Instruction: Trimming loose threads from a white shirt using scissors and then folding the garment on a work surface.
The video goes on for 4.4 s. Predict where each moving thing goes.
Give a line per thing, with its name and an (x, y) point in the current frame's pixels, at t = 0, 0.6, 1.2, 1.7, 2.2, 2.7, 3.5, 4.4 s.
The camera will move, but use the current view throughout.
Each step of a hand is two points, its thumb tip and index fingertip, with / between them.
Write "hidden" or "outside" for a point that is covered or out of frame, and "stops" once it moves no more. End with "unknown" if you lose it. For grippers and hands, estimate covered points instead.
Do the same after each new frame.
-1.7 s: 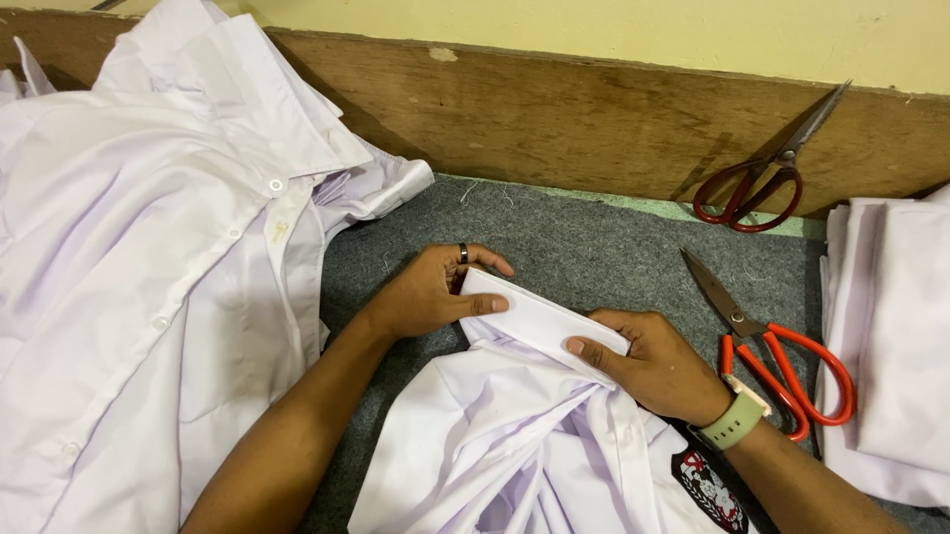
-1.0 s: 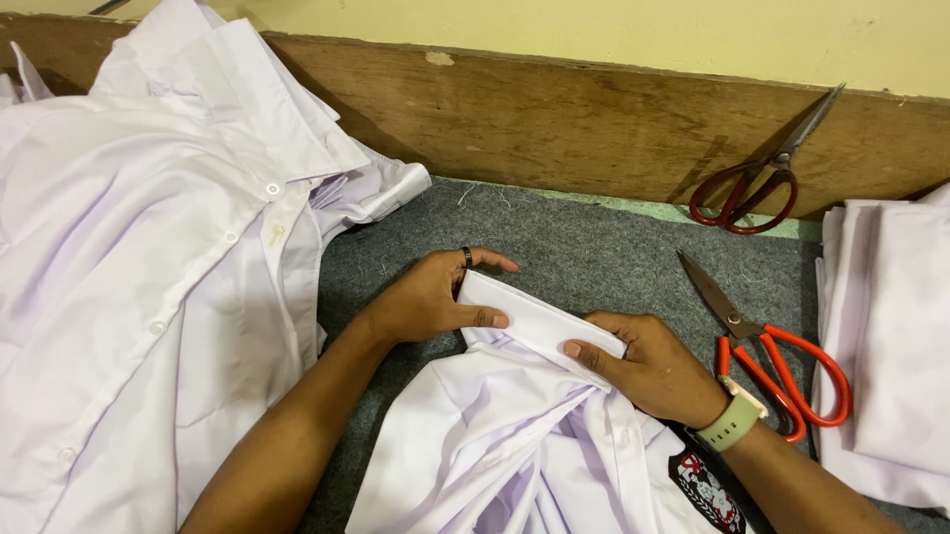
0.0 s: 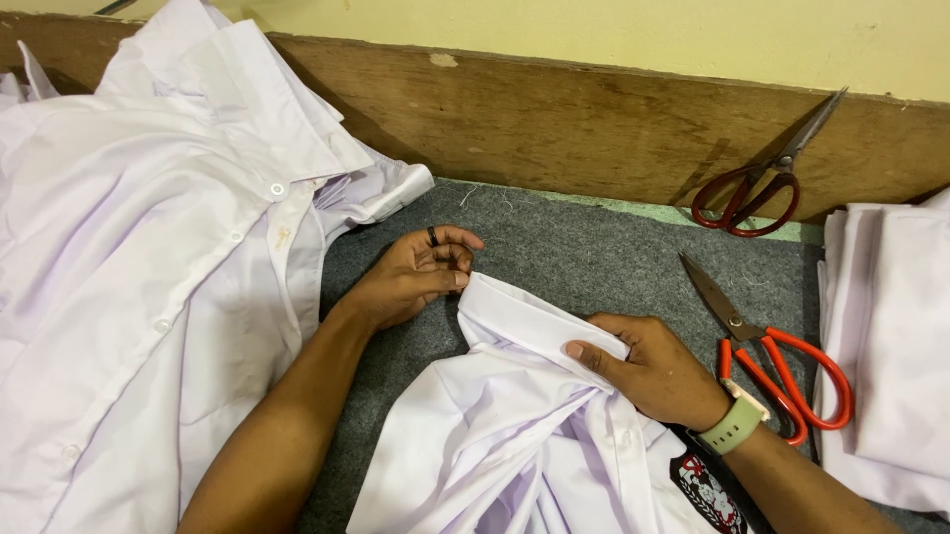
left hand: (467, 281)/(480, 244) (472, 289)/(485, 256) (479, 302)/(491, 274) (477, 292)/(494, 277) (476, 290)/(496, 266) (481, 297)/(497, 263) (498, 319)/(504, 300) (568, 342)/(537, 318)
right hand: (569, 345)/(569, 358) (564, 343)/(566, 360) (568, 347)/(571, 364) (568, 347)/(572, 362) (567, 346)/(567, 361) (567, 347)/(563, 359) (569, 346)/(578, 369) (554, 380)/(549, 337)

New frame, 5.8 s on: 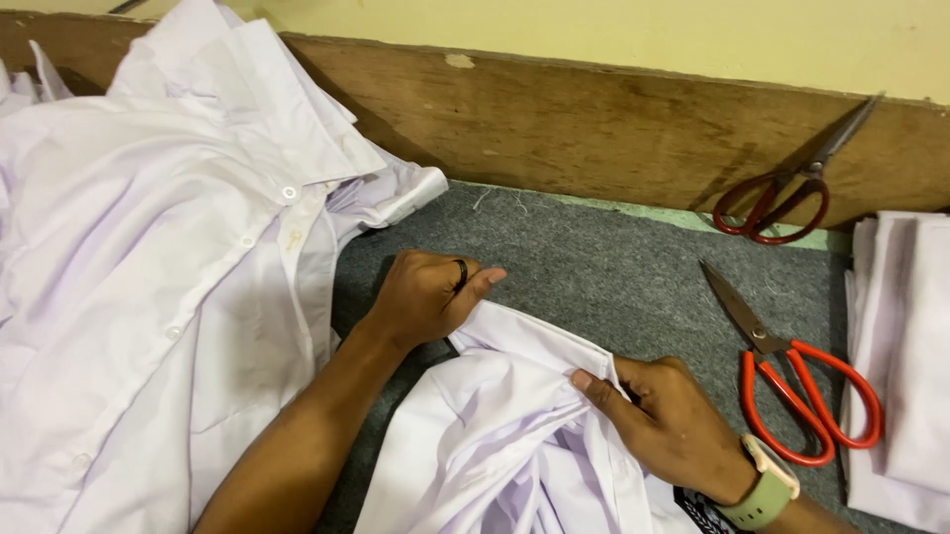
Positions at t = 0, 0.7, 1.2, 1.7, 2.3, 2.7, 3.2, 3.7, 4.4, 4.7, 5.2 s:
white shirt with black crest and flag patch: (517, 445) (480, 454) (490, 459) (515, 468) (507, 468) (509, 472) (522, 508) (504, 493) (497, 470) (496, 456) (524, 449)
left hand: (497, 272)/(449, 299) (519, 317)/(466, 332) (472, 262)/(519, 296) (495, 269)/(508, 347) (490, 284)/(489, 366) (501, 318)/(507, 371) (556, 450)/(532, 452) (565, 396)/(529, 392) (548, 310)/(493, 336) (519, 269)/(470, 305) (529, 333)/(525, 319)
right hand: (578, 380)/(636, 416) (566, 455)/(575, 459) (589, 480)/(607, 492) unknown

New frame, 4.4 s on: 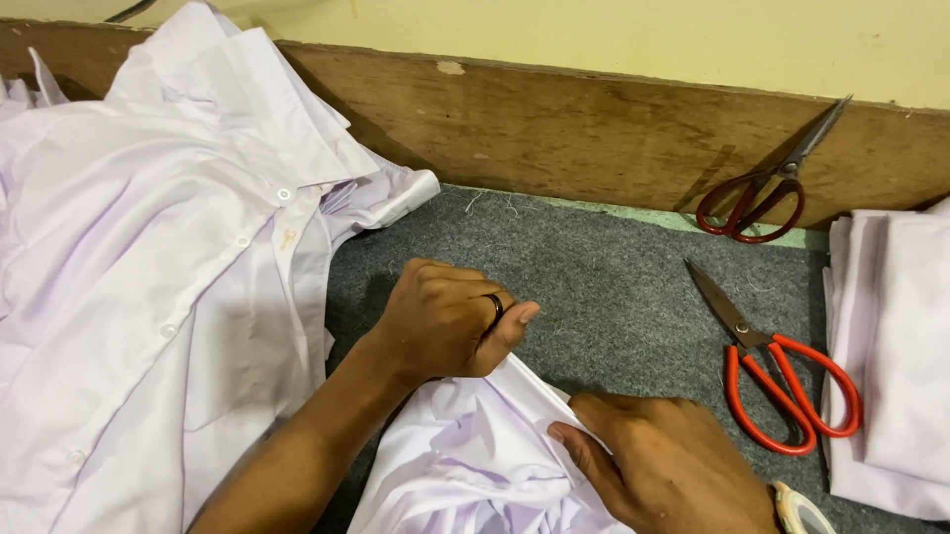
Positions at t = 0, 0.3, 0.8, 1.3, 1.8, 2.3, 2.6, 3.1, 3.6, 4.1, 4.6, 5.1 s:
white shirt with black crest and flag patch: (490, 463) (489, 451) (517, 444) (508, 452) (503, 456) (496, 450) (498, 452) (520, 451) (515, 454) (523, 452) stops
left hand: (538, 304)/(485, 331) (510, 267)/(463, 302) (521, 330)/(516, 317) (547, 367)/(545, 350) (540, 359)/(548, 354) (508, 322)/(515, 318) (503, 320)/(508, 314) (490, 331)/(501, 308) (502, 317)/(488, 299) (518, 282)/(525, 293) (537, 300)/(540, 250) (534, 314)/(542, 265)
right hand: (558, 439)/(596, 445) (562, 422)/(605, 437) (575, 368)/(618, 413) (562, 383)/(594, 412) (559, 392)/(594, 419) (562, 404)/(612, 428) (563, 403)/(613, 428) (591, 350)/(629, 403) (578, 358)/(546, 340) (602, 346)/(576, 338) (627, 312)/(608, 300) (634, 306)/(617, 278)

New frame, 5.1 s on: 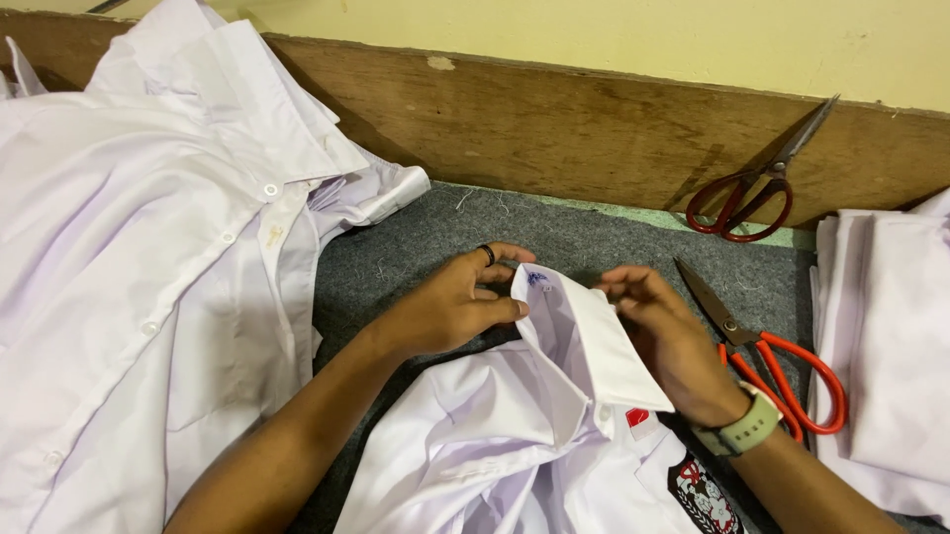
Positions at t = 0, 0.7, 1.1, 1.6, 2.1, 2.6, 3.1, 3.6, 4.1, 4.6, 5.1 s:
white shirt with black crest and flag patch: (520, 448) (527, 450) (526, 448) (532, 450) (534, 454) (530, 454) (538, 476) (538, 476) (540, 478) (541, 477) (536, 468)
left hand: (525, 309)/(533, 261) (562, 375)/(558, 339) (546, 370)/(534, 332) (531, 340)/(533, 293) (510, 310)/(551, 308) (510, 338)/(536, 283) (580, 422)/(595, 367) (564, 394)/(613, 349) (580, 399)/(612, 364) (564, 387)/(596, 389) (569, 365)/(581, 314)
right hand: (624, 302)/(607, 274) (632, 342)/(598, 271) (647, 356)/(613, 321) (663, 339)/(672, 296) (670, 317)/(637, 312) (665, 307)/(636, 300) (620, 385)/(619, 351) (638, 360)/(636, 354) (645, 374)/(634, 358) (642, 376)/(628, 360) (619, 355)/(617, 324)

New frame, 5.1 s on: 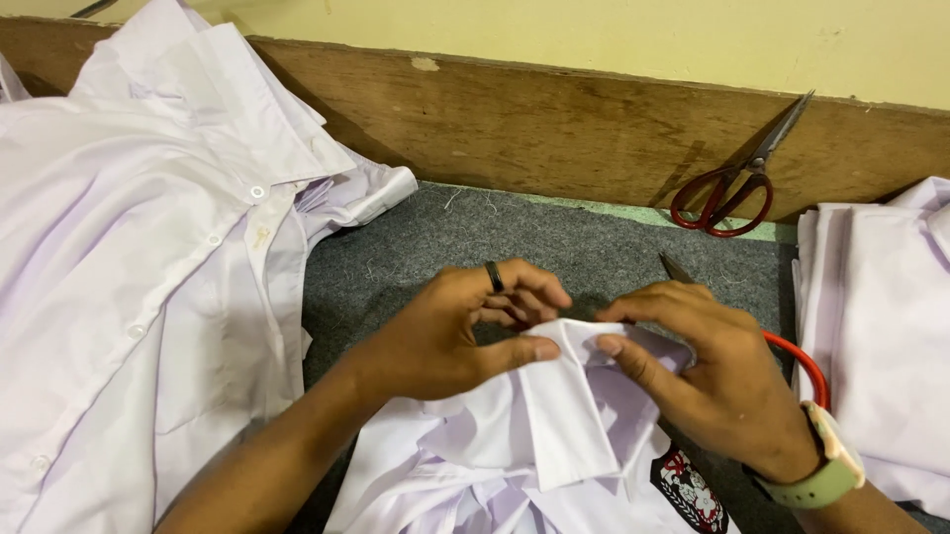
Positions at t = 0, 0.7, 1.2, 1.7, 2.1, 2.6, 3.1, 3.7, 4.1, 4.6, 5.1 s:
white shirt with black crest and flag patch: (522, 463) (523, 453) (519, 477) (531, 484) (532, 483) (520, 476) (521, 472) (534, 492) (531, 490) (519, 471) (517, 453)
left hand: (554, 360)/(565, 310) (484, 323)/(480, 322) (564, 368)/(548, 354) (543, 375)/(550, 367) (534, 361)/(544, 351) (544, 357)/(514, 346) (522, 375)/(474, 359) (504, 387)/(490, 400) (436, 384)/(460, 398) (504, 387)/(494, 378) (477, 323)/(465, 310)
right hand: (603, 350)/(602, 320) (631, 326)/(613, 309) (592, 390)/(599, 343) (583, 386)/(584, 370) (592, 358)/(581, 359) (578, 359)/(552, 333) (602, 334)/(582, 327) (566, 398)/(554, 382) (580, 388)/(559, 373) (613, 321)/(598, 323) (618, 312)/(602, 294)

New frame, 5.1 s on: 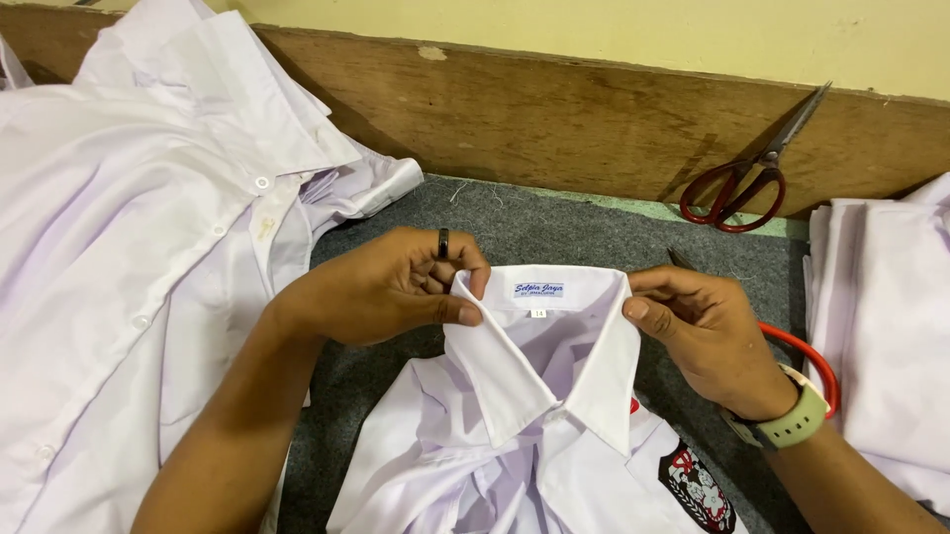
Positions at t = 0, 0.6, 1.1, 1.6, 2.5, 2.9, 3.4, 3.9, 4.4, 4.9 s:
white shirt with black crest and flag patch: (522, 448) (525, 453) (525, 434) (542, 425) (527, 409) (527, 402) (520, 413) (515, 417) (506, 399) (506, 399)
left hand: (484, 316)/(471, 303) (479, 299)/(522, 302) (463, 240)/(490, 238) (460, 256)/(475, 267) (390, 215)/(397, 202) (617, 444)/(646, 443) (473, 405)/(482, 430) (607, 485)/(612, 376) (595, 493)/(617, 400) (600, 489)/(619, 398)
right hand: (626, 306)/(609, 289) (637, 297)/(620, 303) (614, 282)/(586, 304) (640, 266)/(620, 275) (688, 265)/(678, 251) (666, 254)/(663, 245) (670, 254)/(669, 244) (688, 277)/(700, 227) (625, 375)/(629, 358) (769, 295)/(742, 297)

